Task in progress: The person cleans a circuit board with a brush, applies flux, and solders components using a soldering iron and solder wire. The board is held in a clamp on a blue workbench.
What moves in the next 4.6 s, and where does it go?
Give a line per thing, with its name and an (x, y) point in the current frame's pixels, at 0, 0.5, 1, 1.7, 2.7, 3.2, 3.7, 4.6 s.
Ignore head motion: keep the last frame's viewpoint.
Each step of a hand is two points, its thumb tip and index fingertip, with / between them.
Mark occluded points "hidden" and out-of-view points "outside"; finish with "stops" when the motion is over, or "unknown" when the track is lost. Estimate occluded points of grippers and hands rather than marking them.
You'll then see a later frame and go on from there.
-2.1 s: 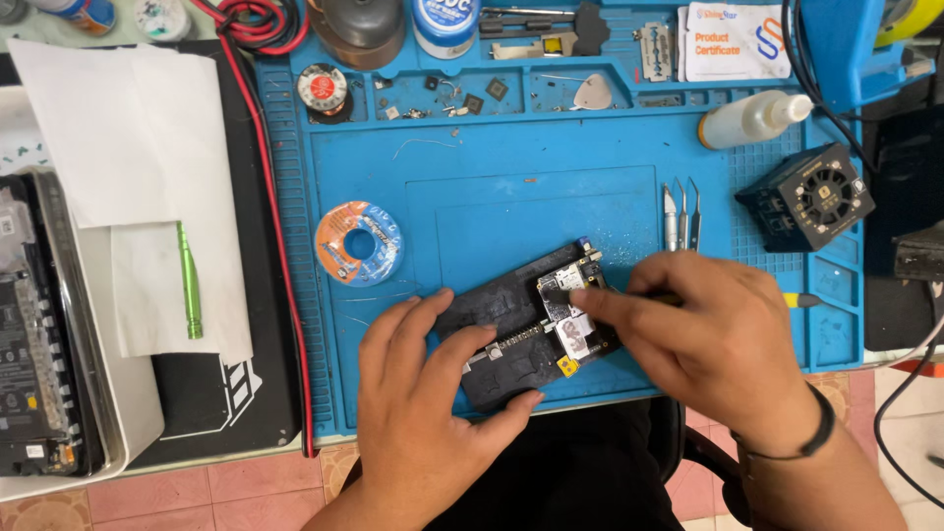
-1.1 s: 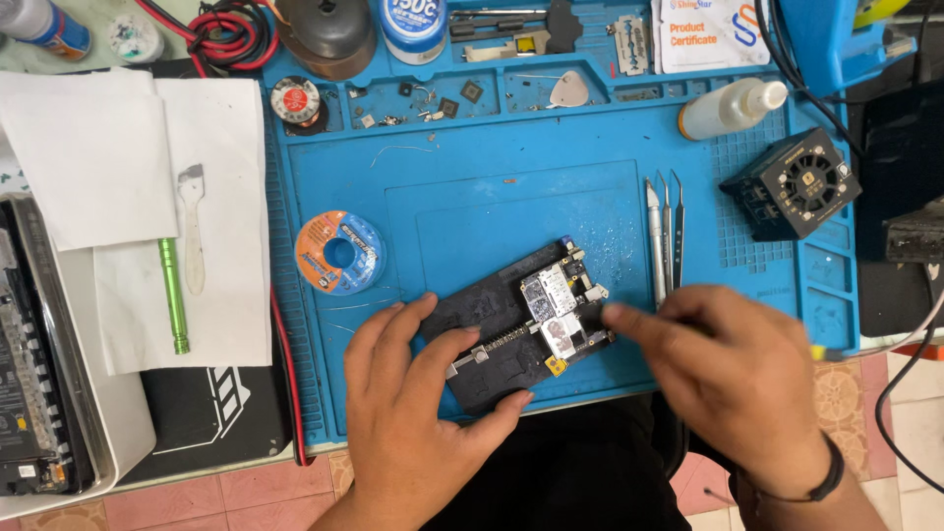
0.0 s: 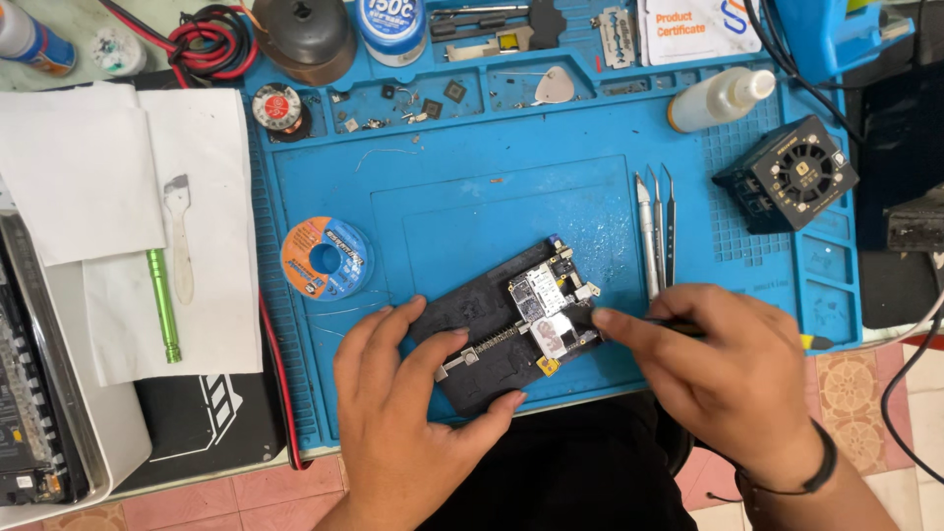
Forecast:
black and yellow cleaning brush: (679, 326) (760, 290) (745, 293) (746, 300) (762, 318) (761, 315) (763, 317) (769, 309)
left hand: (506, 395)/(453, 338) (507, 388)/(450, 331) (504, 381)/(450, 336) (506, 381)/(442, 347) (510, 392)/(462, 356) stops
right hand: (635, 333)/(604, 309) (738, 288)/(747, 266) (731, 314)/(744, 283) (736, 326)/(752, 292) (755, 351)/(770, 325) (755, 345)/(774, 316) (758, 346)/(778, 316) (756, 315)/(774, 283)

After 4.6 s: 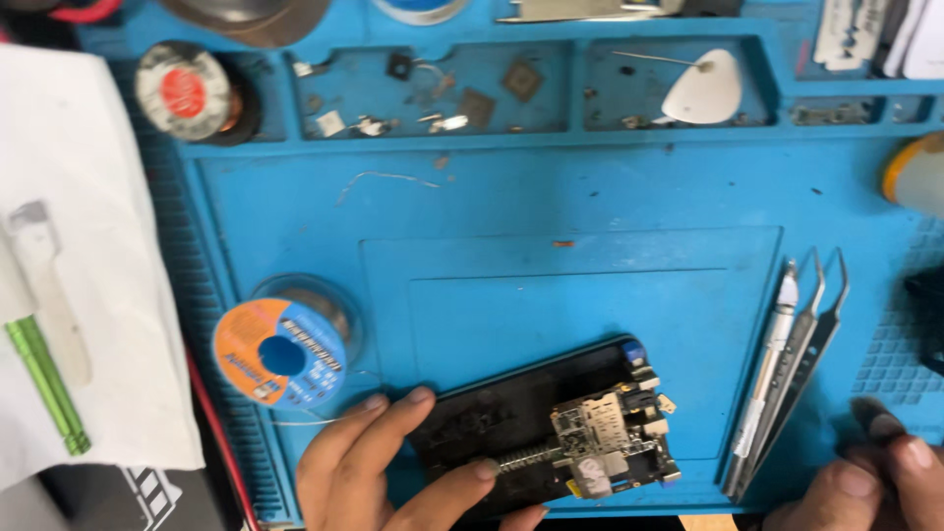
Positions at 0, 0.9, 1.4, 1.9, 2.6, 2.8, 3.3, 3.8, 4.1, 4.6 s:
black and yellow cleaning brush: (888, 434) (883, 423) (885, 420) (879, 415) (878, 405) (857, 402) (716, 484) (722, 463) (774, 350) (807, 388)
left hand: (533, 497)/(470, 466) (522, 498)/(462, 469) (526, 494)/(456, 469) (527, 495)/(472, 457) (526, 491)/(457, 472) (514, 491)/(456, 470) (512, 510)/(462, 476) (504, 511)/(452, 481) (509, 504)/(457, 476) (525, 495)/(466, 468)
right hand: (862, 428)/(915, 409) (853, 420)/(906, 395) (852, 428)/(901, 402) (850, 429)/(896, 401) (845, 442)/(891, 416) (855, 440)/(869, 418) (648, 466)/(627, 451) (645, 423)/(634, 412) (795, 412)/(799, 402) (814, 424)/(840, 414)

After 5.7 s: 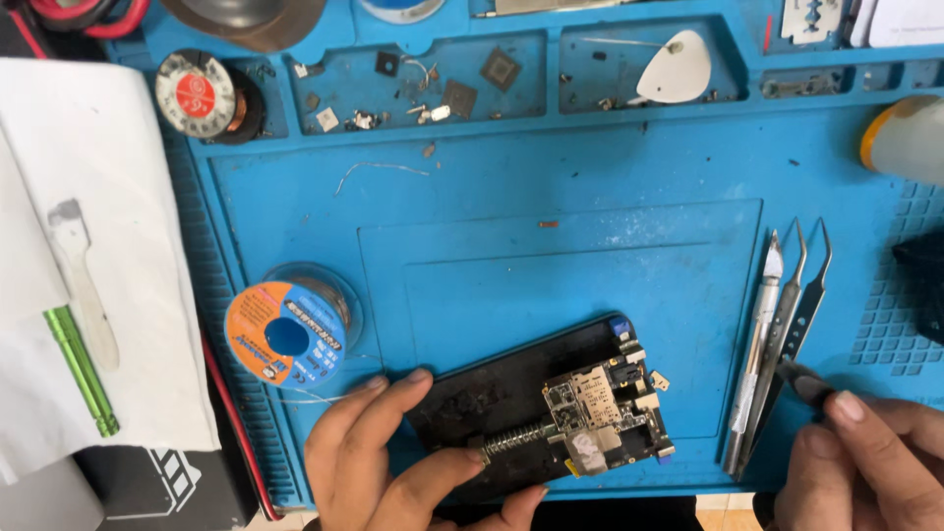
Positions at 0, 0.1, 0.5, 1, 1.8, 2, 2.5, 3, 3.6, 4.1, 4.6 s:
black and yellow cleaning brush: (819, 397) (812, 403) (800, 397) (804, 395) (802, 385) (832, 477) (773, 356) (906, 360) (887, 354) stops
left hand: (533, 482)/(456, 457) (535, 475)/(459, 452) (531, 467)/(464, 452) (529, 470)/(466, 454) (530, 468)/(453, 455) (522, 473)/(459, 454) (528, 482)/(467, 454) (521, 484)/(467, 459) (519, 482)/(458, 455) (515, 485)/(435, 447) (506, 490)/(439, 454)
right hand: (828, 439)/(847, 417) (825, 442)/(838, 426) (808, 433)/(830, 415) (819, 427)/(839, 405) (823, 409)/(842, 383) (758, 459)/(770, 451) (789, 416)/(793, 405) (885, 386)/(878, 366) (808, 418)/(822, 413) (592, 511)/(595, 512) (499, 506)/(476, 490)

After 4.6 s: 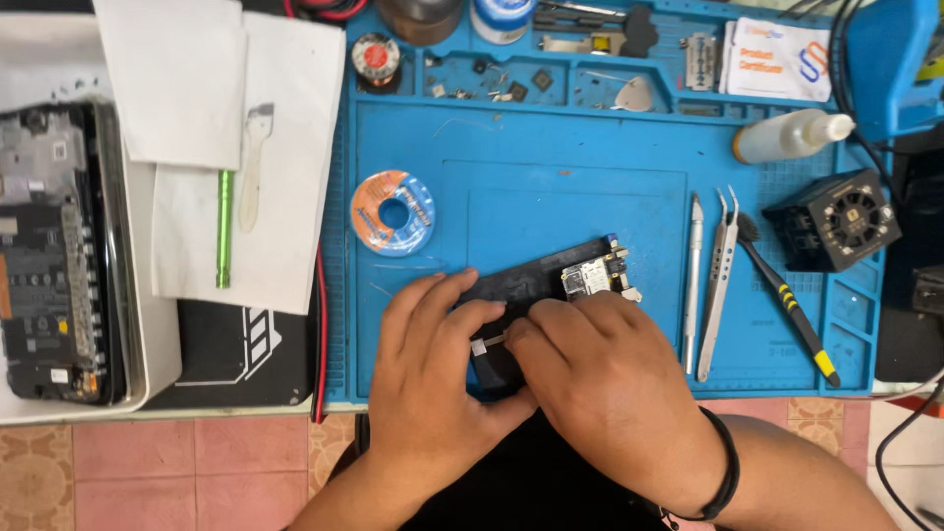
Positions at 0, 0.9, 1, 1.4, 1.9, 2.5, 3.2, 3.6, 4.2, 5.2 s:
phone circuit board: (596, 283) (596, 283) (611, 301) (606, 300) (698, 270) (695, 318) (695, 344) (703, 349) (709, 363) (688, 362)
left hand: (531, 379)/(491, 306) (522, 336)/(508, 322) (525, 341)/(507, 319) (527, 341)/(506, 313) (519, 357)/(492, 330) (639, 306)/(647, 240) (669, 388)/(672, 304) (672, 390)/(675, 313) (631, 410)/(656, 331) (611, 377)/(636, 336)
right hand: (533, 366)/(517, 341) (623, 372)/(594, 247) (621, 356)/(594, 251) (611, 355)/(594, 260) (675, 335)/(755, 185) (765, 387)/outside (804, 387)/(833, 302) (817, 393)/(842, 311) (776, 419)/(876, 423) (757, 414)/(855, 415)

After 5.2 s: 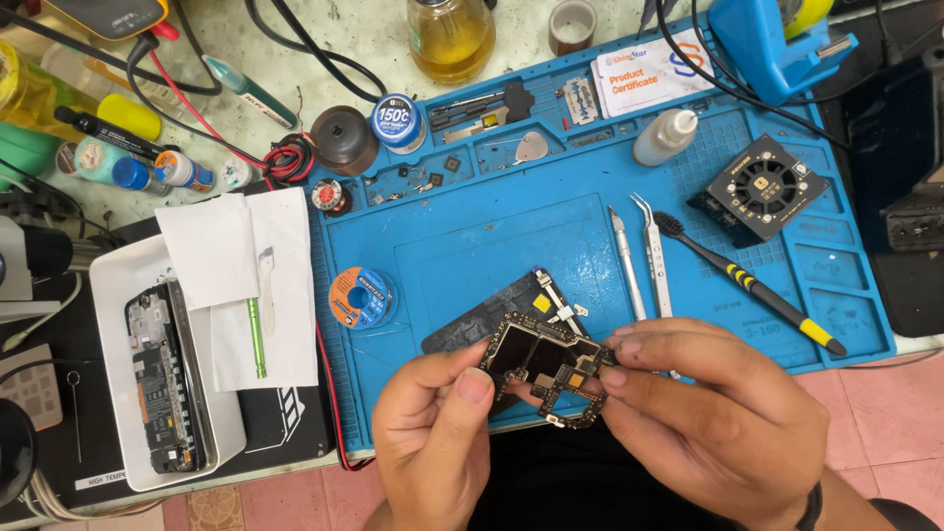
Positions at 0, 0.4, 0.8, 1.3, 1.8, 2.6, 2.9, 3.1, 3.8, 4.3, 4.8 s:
phone circuit board: (546, 366) (551, 363) (553, 362) (550, 365) (549, 360) (566, 375) (564, 377) (570, 384) (596, 420) (575, 409) (576, 417)
left hand: (474, 385)/(482, 350) (474, 378)/(480, 347) (480, 381)/(483, 346) (480, 382)/(483, 351) (483, 397)/(480, 339) (527, 429)/(501, 369) (520, 421)/(497, 375) (523, 416)/(499, 374) (547, 435)/(520, 412) (582, 513)/(533, 401) (598, 516)/(540, 396)
right hand: (597, 395)/(621, 372) (602, 383)/(637, 366) (601, 383)/(642, 372) (617, 388)/(643, 362) (595, 447)/(620, 364) (589, 420)/(652, 350) (586, 421)/(654, 360) (590, 425)/(645, 375) (608, 436)/(655, 436) (587, 440)/(601, 386) (590, 447)/(591, 386)

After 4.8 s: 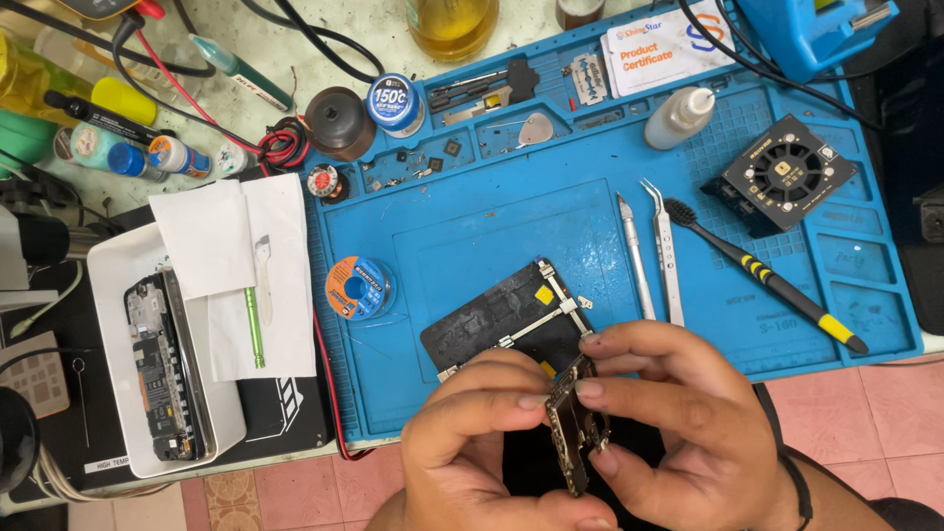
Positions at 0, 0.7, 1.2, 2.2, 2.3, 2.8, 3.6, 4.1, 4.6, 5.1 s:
phone circuit board: (577, 419) (569, 379) (555, 332) (537, 348) (538, 348) (538, 347) (557, 360) (555, 357) (555, 349) (554, 345)
left hand: (598, 522)/(536, 399) (619, 474)/(519, 366) (632, 396)/(491, 351) (618, 412)/(463, 386) (618, 412)/(464, 385) (613, 411)/(467, 389) (633, 421)/(483, 396) (593, 432)/(442, 370) (567, 422)/(483, 351) (568, 416)/(484, 347)
right hand: (592, 449)/(593, 387) (613, 397)/(586, 349) (590, 343)/(553, 284) (566, 356)/(536, 297) (565, 355)/(536, 295) (572, 344)/(547, 287) (589, 356)/(574, 299) (582, 372)/(612, 298) (578, 377)/(644, 293) (580, 379)/(636, 284)

